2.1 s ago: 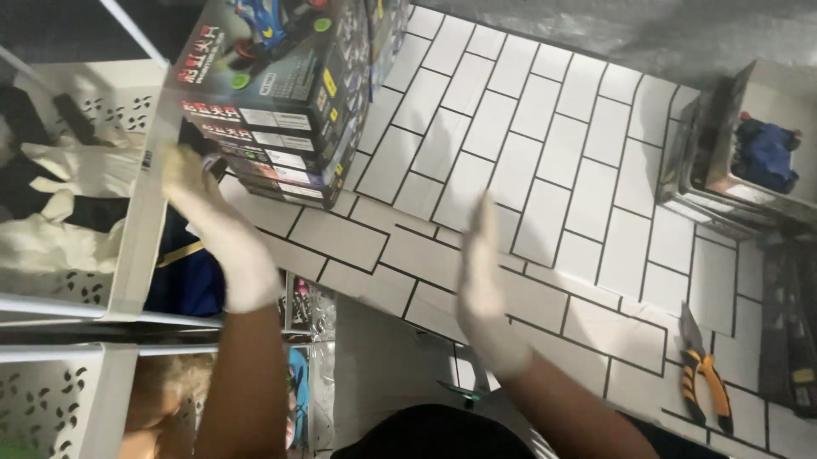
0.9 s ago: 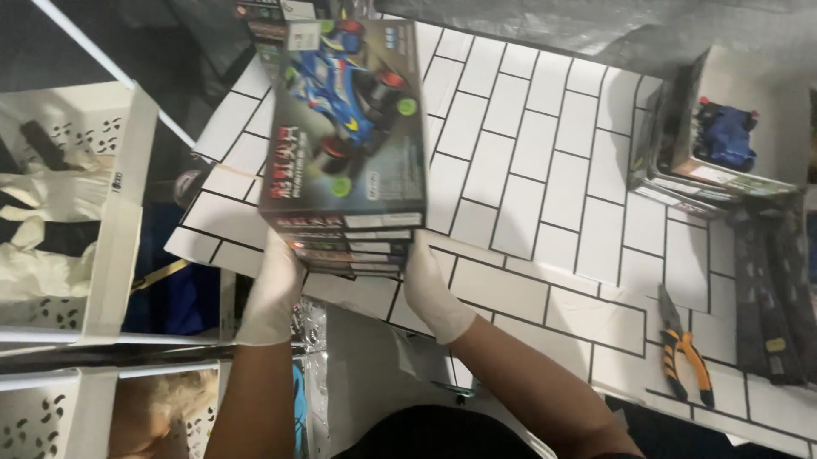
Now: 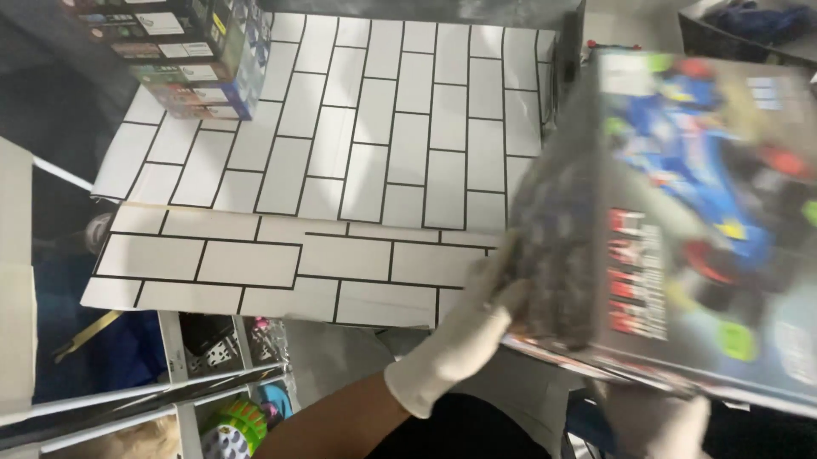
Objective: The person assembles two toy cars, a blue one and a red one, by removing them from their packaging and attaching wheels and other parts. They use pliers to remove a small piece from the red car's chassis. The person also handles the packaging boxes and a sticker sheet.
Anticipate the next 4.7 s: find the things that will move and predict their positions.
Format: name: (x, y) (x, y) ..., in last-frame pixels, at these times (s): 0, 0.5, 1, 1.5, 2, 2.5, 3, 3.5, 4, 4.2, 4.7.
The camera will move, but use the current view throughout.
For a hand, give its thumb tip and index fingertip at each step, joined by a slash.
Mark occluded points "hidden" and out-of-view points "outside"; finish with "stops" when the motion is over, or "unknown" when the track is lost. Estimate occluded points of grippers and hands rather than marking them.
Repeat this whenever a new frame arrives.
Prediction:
stack of toy car boxes: (677, 229) (720, 272) hidden hidden hidden hidden hidden hidden hidden hidden hidden
open cardboard box tray: (628, 28) (628, 28) (628, 28) (628, 28) (559, 65) (387, 263) (393, 268) stops
blue toy car with black chassis: (608, 76) (608, 76) (608, 76) (608, 76) (539, 57) (374, 252) (388, 292) (380, 282) (377, 269) (379, 270) (386, 279)
left hand: (524, 284)/(521, 229) (632, 326)/(611, 250) (537, 243)/(538, 224) (414, 245)/(405, 222) (419, 237)/(407, 208) (364, 266)/(349, 235) (392, 281)/(364, 253) (399, 300)/(381, 268) (393, 286)/(377, 256) (392, 285)/(379, 258) (388, 286)/(378, 266)
right hand: (566, 402)/(560, 375) (602, 405)/(610, 371) unknown

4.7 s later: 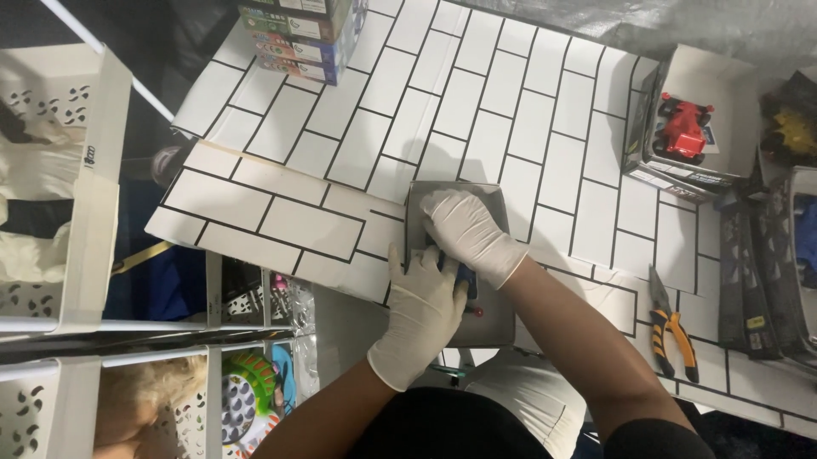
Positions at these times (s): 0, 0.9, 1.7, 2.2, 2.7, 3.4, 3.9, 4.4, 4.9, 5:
blue toy car with black chassis: (460, 274) (462, 238) (461, 231) (445, 229) (450, 220) (448, 218) (452, 221) (439, 215) (446, 220) (457, 223)
left hand: (462, 282)/(453, 259) (463, 262)/(430, 197) (459, 237)/(436, 195) (442, 231)/(433, 194) (454, 218)/(444, 184) (451, 209)/(436, 185) (462, 227)/(457, 202) (441, 206)/(423, 189) (465, 224)/(445, 198) (472, 233)/(455, 199)
right hand: (420, 220)/(430, 213) (491, 277)/(492, 269) (480, 270)/(479, 265) (475, 270)/(473, 260) (462, 280)/(461, 274) (465, 287)/(463, 273) (466, 264)/(477, 258) (468, 266)/(473, 264) (463, 271)/(483, 238) (445, 267)/(469, 237)

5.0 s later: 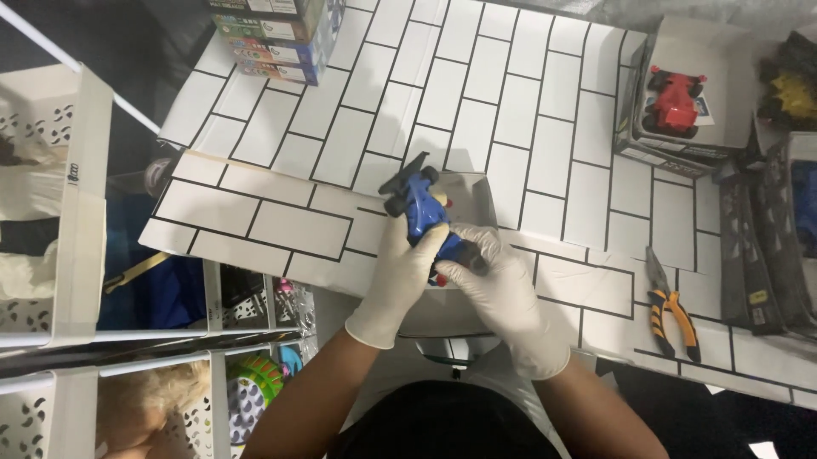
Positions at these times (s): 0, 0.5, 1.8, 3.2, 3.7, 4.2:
blue toy car with black chassis: (425, 214) (432, 225) (426, 228) (436, 229) (405, 229) (421, 245)
blue car body shell: hidden hidden hidden hidden (464, 237) (445, 217)
left hand: (446, 224)/(429, 191) (449, 235)/(430, 187) (445, 236)/(428, 207) (419, 213)/(435, 207) (388, 184)/(399, 185) (415, 217)/(404, 208)
right hand: (425, 260)/(450, 228) (432, 272)/(450, 260) (440, 265)/(446, 252) (424, 266)/(450, 218) (452, 268)/(481, 233) (514, 224)/(509, 215)

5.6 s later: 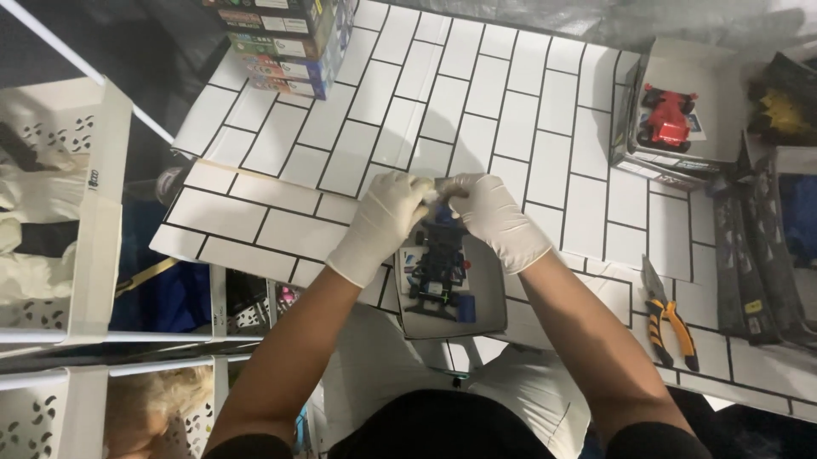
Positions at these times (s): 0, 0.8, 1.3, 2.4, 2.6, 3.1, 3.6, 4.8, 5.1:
blue toy car with black chassis: (439, 268) (439, 268) (439, 268) (439, 268) (439, 268) (439, 268) (439, 268) (446, 253) (445, 249)
metal axle with black wheel: (442, 189) (425, 230) (444, 237) (446, 208) (443, 202) (434, 207) (443, 201) hidden hidden
left hand: (431, 209)/(429, 191) (411, 239)/(412, 220) (406, 238)/(406, 219) (454, 223)/(441, 201) (449, 230)/(436, 206) (433, 219)/(424, 202) (427, 223)/(423, 193) (447, 260)/(434, 250) (444, 255)/(432, 245)
right hand: (445, 194)/(434, 183) (449, 240)/(440, 212) (447, 242)/(448, 244) (444, 218)/(445, 212) (441, 217)/(441, 212) (437, 210)/(430, 203) (431, 210)/(432, 190) (445, 239)/(457, 237) (446, 227)/(455, 227)

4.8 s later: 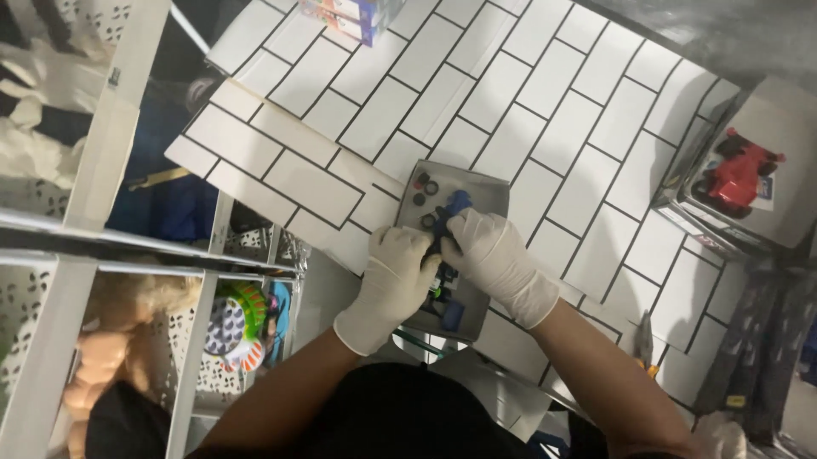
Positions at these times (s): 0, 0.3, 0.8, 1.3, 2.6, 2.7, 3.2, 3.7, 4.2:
blue toy car with black chassis: (440, 252) (440, 248) (416, 243) (426, 235) (425, 248) (426, 250) (423, 248) (412, 226) (412, 224)
left hand: (441, 259)/(431, 245) (440, 252)/(432, 238) (417, 247)/(408, 237) (409, 247)/(419, 230) (419, 249)/(421, 222) (422, 252)/(424, 226) (411, 252)/(409, 228) (395, 230)/(404, 218) (403, 225)/(403, 210)
right hand: (444, 238)/(458, 240) (449, 226)/(459, 229) (458, 232)/(457, 210) (422, 248)/(424, 235) (440, 244)/(443, 232) (441, 240)/(442, 234) (443, 236)/(441, 227) (426, 261)/(437, 232) (422, 262)/(430, 243)

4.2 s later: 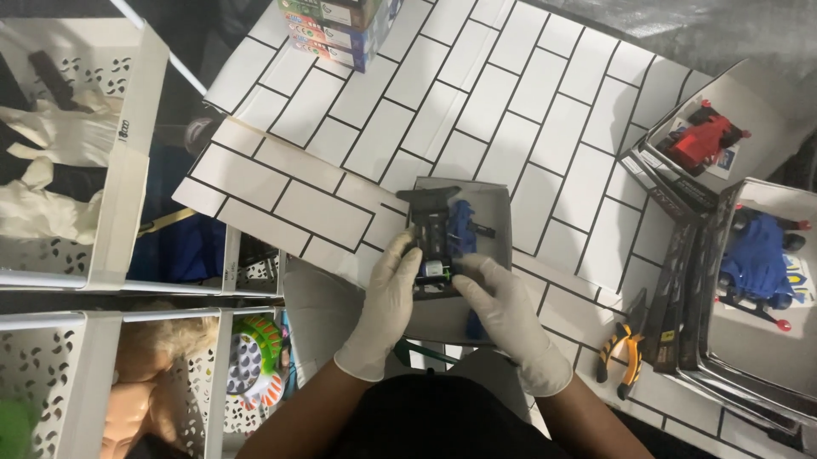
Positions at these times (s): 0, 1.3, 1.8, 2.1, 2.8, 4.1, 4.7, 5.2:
blue toy car with black chassis: (433, 240) (458, 236) (465, 244) (437, 232) (463, 268) (448, 258) (449, 280) (449, 280)
metal axle with black wheel: hidden (526, 262) (488, 278) (504, 276) (505, 272) (482, 281) (487, 236) (493, 223)
left hand: (431, 242)/(424, 227) (468, 245)/(445, 228) (465, 257)/(448, 239) (459, 254)/(439, 235) (452, 272)/(460, 236) (450, 303)/(459, 256) (482, 256)/(495, 222) (488, 233)/(498, 211)
right hand: (448, 275)/(452, 255) (532, 272)/(511, 264) (484, 283)/(490, 289) (503, 285)/(508, 287) (504, 279)/(505, 274) (475, 285)/(479, 279) (478, 242)/(476, 221) (485, 231)/(488, 223)

